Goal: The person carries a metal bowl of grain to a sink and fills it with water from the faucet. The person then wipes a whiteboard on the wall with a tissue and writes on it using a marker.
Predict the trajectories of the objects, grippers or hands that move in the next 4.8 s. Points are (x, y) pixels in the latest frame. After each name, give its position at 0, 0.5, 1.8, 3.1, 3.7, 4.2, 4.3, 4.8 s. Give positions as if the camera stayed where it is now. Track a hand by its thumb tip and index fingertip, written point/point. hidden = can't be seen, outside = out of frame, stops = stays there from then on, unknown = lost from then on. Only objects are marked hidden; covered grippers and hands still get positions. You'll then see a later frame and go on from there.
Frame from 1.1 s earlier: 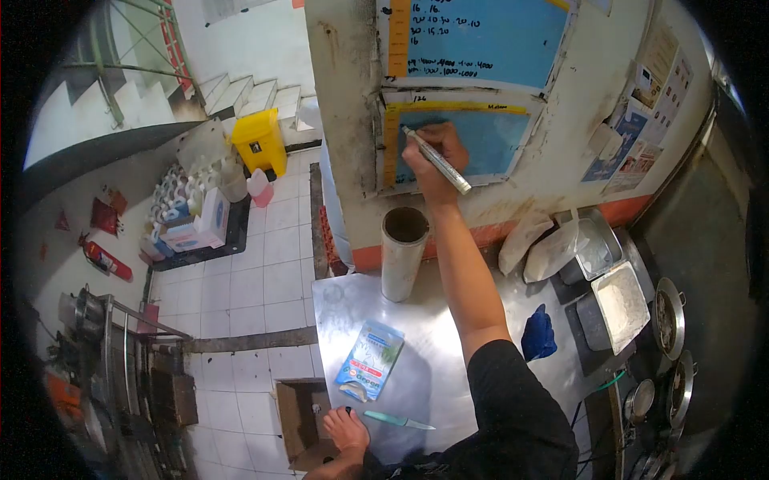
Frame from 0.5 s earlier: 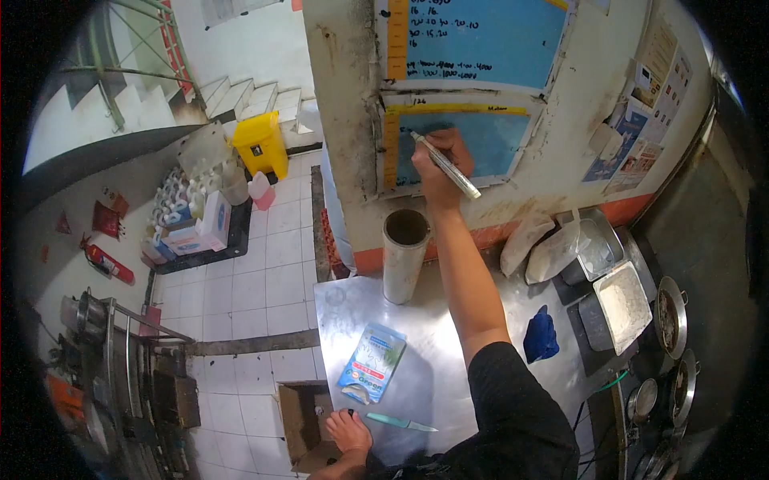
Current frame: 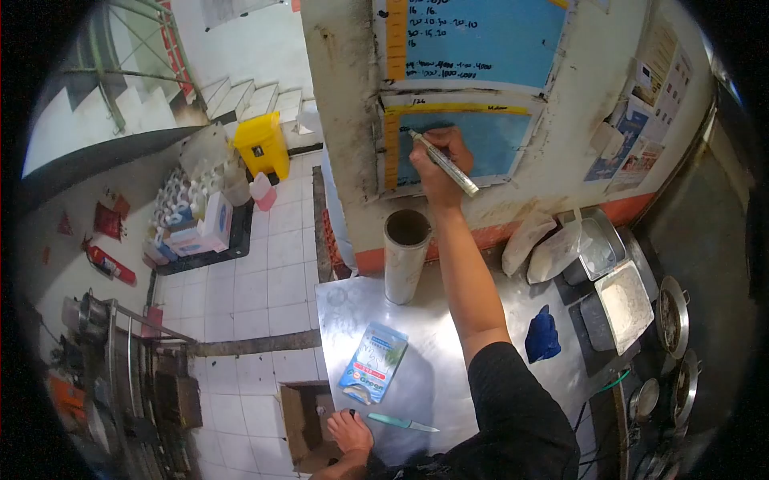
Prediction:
white marker pen: (443, 163) (452, 163) (450, 405) (471, 385) (440, 383) (454, 260) (453, 224) (438, 200)
right hand: (411, 148)/(426, 143) (423, 144)/(433, 141) (430, 404)/(431, 397) (456, 389)/(448, 390) (421, 384)/(419, 376) (427, 252)/(433, 242) (425, 215)/(432, 208) (411, 193)/(421, 184)

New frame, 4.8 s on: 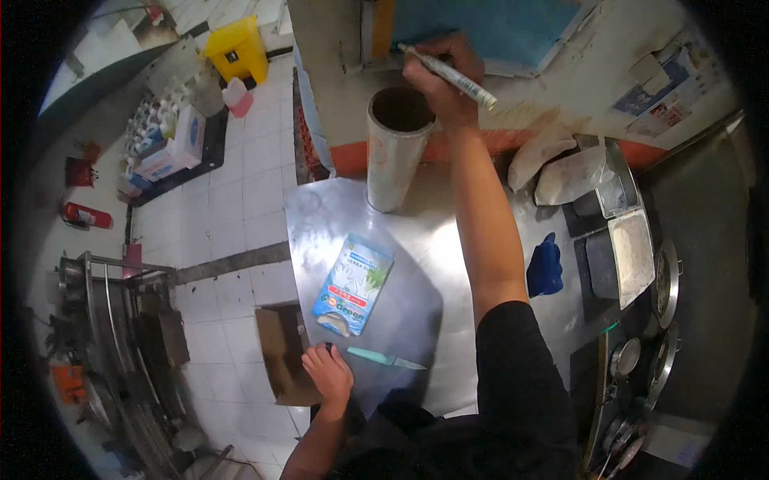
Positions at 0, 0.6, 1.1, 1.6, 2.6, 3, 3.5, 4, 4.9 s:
white marker pen: (449, 76) (447, 77) (451, 75) (453, 75) (458, 76) (461, 79) (460, 79) (459, 83) (430, 321)
right hand: (411, 63)/(425, 53) (404, 63)/(420, 52) (409, 62)/(423, 51) (406, 67)/(426, 55) (416, 58)/(431, 54) (416, 63)/(434, 55) (414, 67)/(434, 55) (417, 70)/(434, 62) (405, 317)/(411, 318)

